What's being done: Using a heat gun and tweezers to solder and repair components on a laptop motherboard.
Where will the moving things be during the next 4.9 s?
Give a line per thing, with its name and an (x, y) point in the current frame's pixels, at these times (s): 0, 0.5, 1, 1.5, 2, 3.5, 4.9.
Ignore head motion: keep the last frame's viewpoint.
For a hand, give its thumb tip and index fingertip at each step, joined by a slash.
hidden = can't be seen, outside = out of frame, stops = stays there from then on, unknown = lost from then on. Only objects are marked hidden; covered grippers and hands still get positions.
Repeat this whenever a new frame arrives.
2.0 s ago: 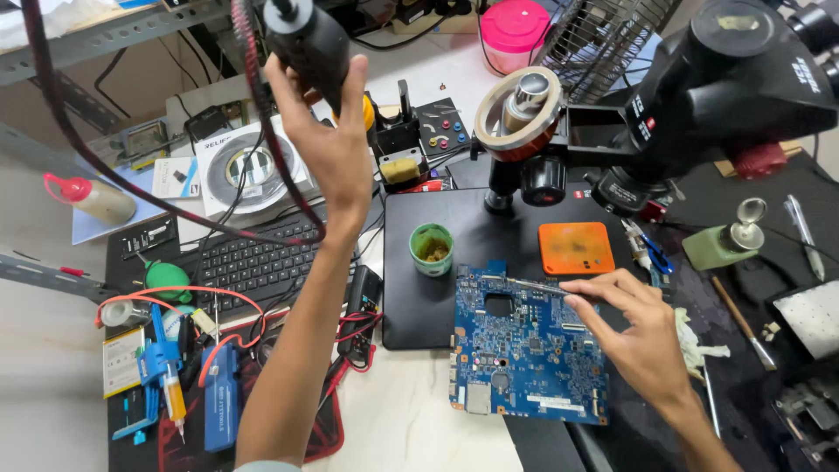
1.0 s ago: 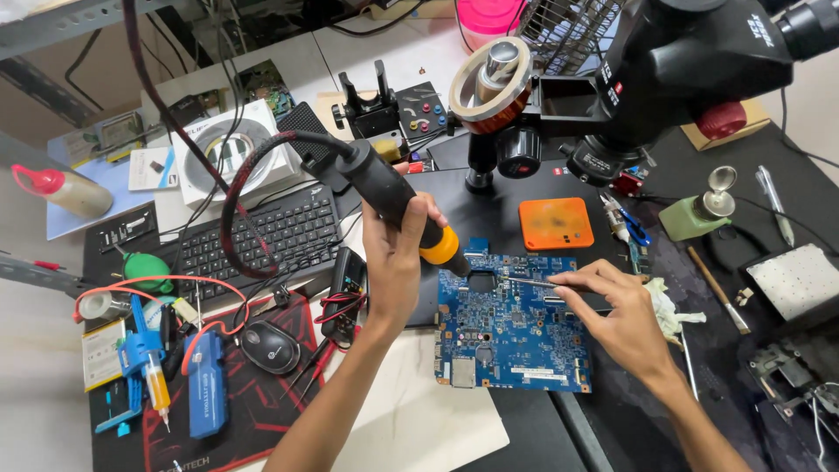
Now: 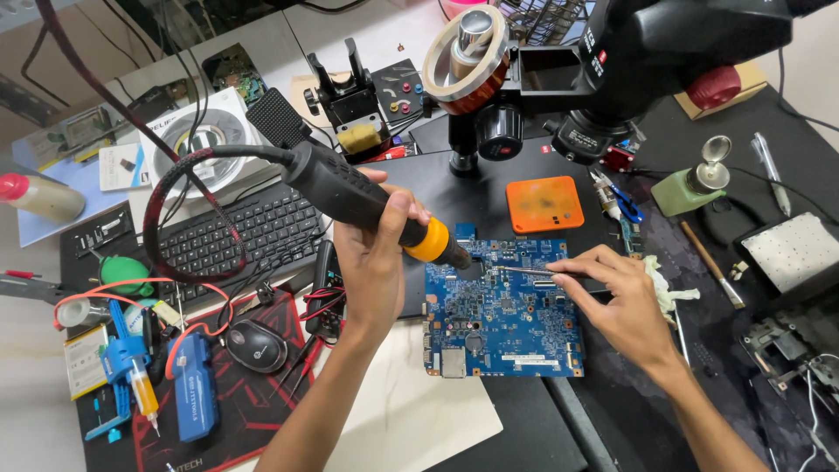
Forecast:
black heat gun with orange collar: (367, 203) (369, 204) (364, 201) (368, 197) (375, 199) (406, 200) (411, 199)
left hand: (400, 201)/(383, 176) (406, 201)/(387, 176) (400, 200)/(380, 177) (402, 196)/(384, 174) (409, 197)/(392, 174) (431, 196)/(420, 177) (430, 194)/(423, 176)

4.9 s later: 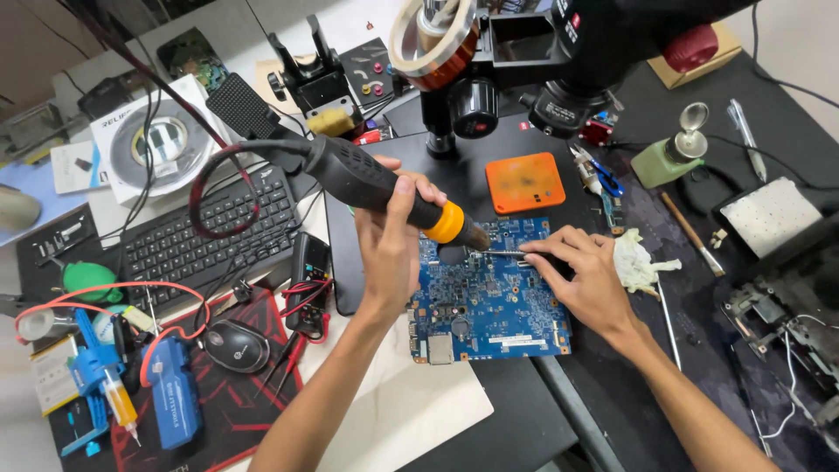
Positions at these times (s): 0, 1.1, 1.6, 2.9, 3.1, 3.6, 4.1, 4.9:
black heat gun with orange collar: (387, 189) (376, 186) (373, 187) (383, 190) (382, 189) (379, 186) (374, 186) (369, 185)

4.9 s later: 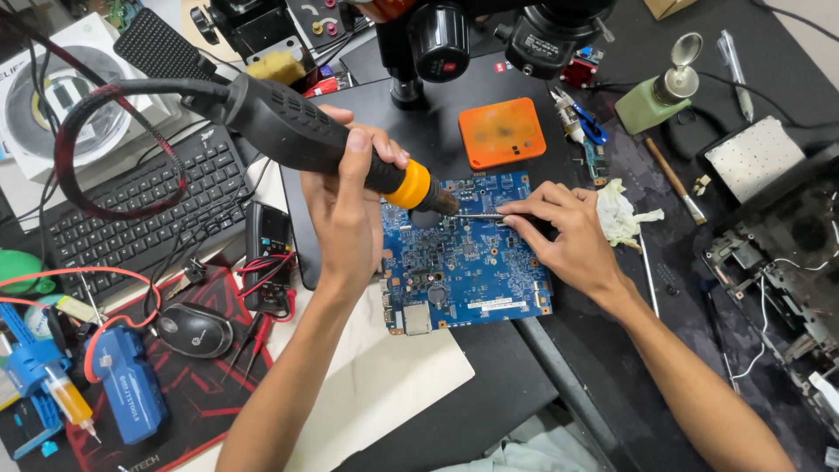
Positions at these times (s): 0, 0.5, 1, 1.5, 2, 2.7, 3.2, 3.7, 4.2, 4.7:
black heat gun with orange collar: (328, 142) (328, 142) (327, 140) (325, 140) (329, 142) (126, 140) (128, 127) (138, 122) (161, 120) (156, 122)
metal tweezers: (502, 216) (501, 216) (498, 218) (500, 216) (504, 215) (416, 166) (384, 159) stops
left hand: (358, 138)/(347, 116) (362, 138)/(351, 118) (360, 137)/(349, 117) (358, 139)/(347, 117) (362, 141)/(351, 121) (134, 119)/(136, 100) (153, 103)/(132, 84) (167, 103)/(143, 84) (190, 104)/(169, 83) (186, 104)/(165, 83)
right hand: (507, 225)/(503, 214) (506, 225)/(502, 213) (501, 226)/(495, 214) (506, 222)/(500, 212) (513, 223)/(505, 212) (429, 177)/(425, 163) (397, 167)/(386, 154) stops

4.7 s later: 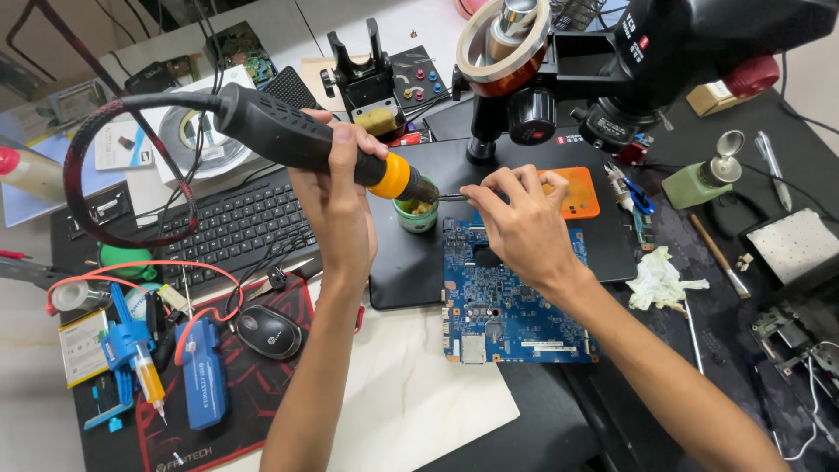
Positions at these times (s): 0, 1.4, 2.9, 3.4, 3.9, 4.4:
black heat gun with orange collar: (316, 143) (317, 144) (315, 140) (316, 144) (326, 164) (423, 199)
metal tweezers: (467, 197) (469, 195) (467, 194) (470, 200) (568, 268) (662, 180)
left hand: (343, 133)/(327, 117) (341, 133)/(322, 116) (341, 126)/(325, 110) (342, 131)/(325, 116) (348, 152)/(338, 132) (452, 190)/(441, 175)
right hand: (475, 207)/(467, 191) (478, 207)/(468, 191) (481, 208)/(469, 190) (487, 213)/(472, 195) (585, 281)/(571, 262) (655, 190)/(666, 201)

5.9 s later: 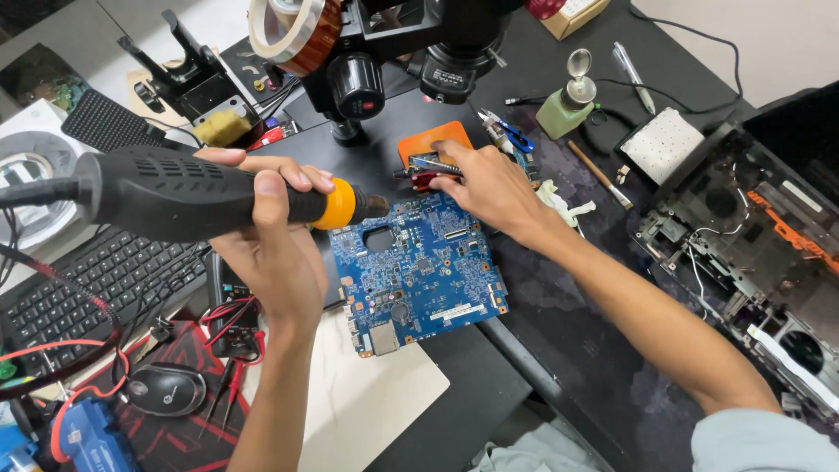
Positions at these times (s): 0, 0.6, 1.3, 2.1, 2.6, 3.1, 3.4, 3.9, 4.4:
black heat gun with orange collar: (229, 199) (326, 179) (363, 198) (377, 208) (384, 208) (380, 208) (376, 206) (367, 209) (377, 211)
metal tweezers: (435, 167) (479, 131) (526, 94) (598, 128) (605, 142) (619, 182) (609, 221) (618, 208) (631, 43)
green dispenser bottle with metal flip lid: (564, 111) (564, 111) (578, 133) (600, 165) (599, 148) (623, 147) (622, 153) (636, 139) (549, 102)
thin black USB cable: (642, 87) (642, 87) (642, 75) (727, 100) (732, 99) (700, 103) (700, 103) (700, 103) (780, 79)
left hand: (269, 176)/(246, 162) (367, 153)/(344, 155) (401, 179)/(394, 165) (416, 199)/(414, 163) (423, 198)/(420, 169) (417, 193)/(412, 166) (416, 190)/(411, 163) (405, 193)/(399, 163) (414, 197)/(408, 166)
right hand: (433, 184)/(435, 146) (517, 104)/(523, 109) (547, 80)/(543, 66) (604, 138)/(597, 111) (620, 157)/(581, 125) (594, 199)/(607, 161) (596, 221)/(595, 179) (623, 197)/(641, 184) (603, 77)/(612, 87)

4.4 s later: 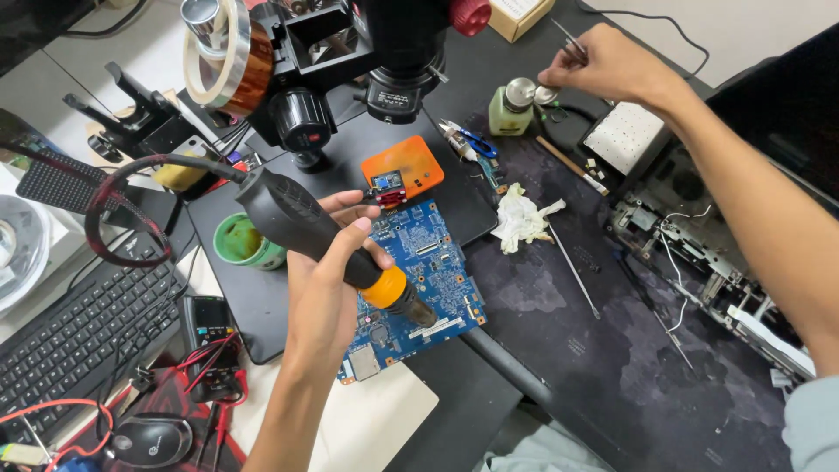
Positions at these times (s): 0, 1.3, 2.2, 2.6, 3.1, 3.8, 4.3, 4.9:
black heat gun with orange collar: (328, 244) (325, 241) (355, 232) (363, 232) (363, 233) (366, 233) (212, 248) (199, 237)
metal tweezers: (570, 39) (530, 189) (441, 173) (441, 176) (435, 175) (433, 175) (426, 170) (451, 173)
small red and blue circuit module: (388, 187) (388, 187) (384, 188) (386, 190) (385, 189) (383, 188) (364, 187) (364, 187)
thin black USB cable: (688, 72) (615, 113) (566, 150) (563, 153) (568, 153) (576, 151) (562, 160) (540, 151)
left hand: (362, 226)/(355, 194) (352, 216)/(348, 190) (380, 213)/(370, 185) (388, 212)/(380, 183) (388, 212)/(371, 185) (391, 219)/(368, 185) (254, 218)/(248, 238) (232, 208)/(222, 215)
right hand: (548, 76)/(560, 84) (543, 196)/(524, 181) (433, 178)/(419, 163) (434, 180)/(417, 167) (432, 182)/(412, 167) (429, 179)/(413, 164) (411, 176)/(404, 162) (457, 193)/(451, 173)

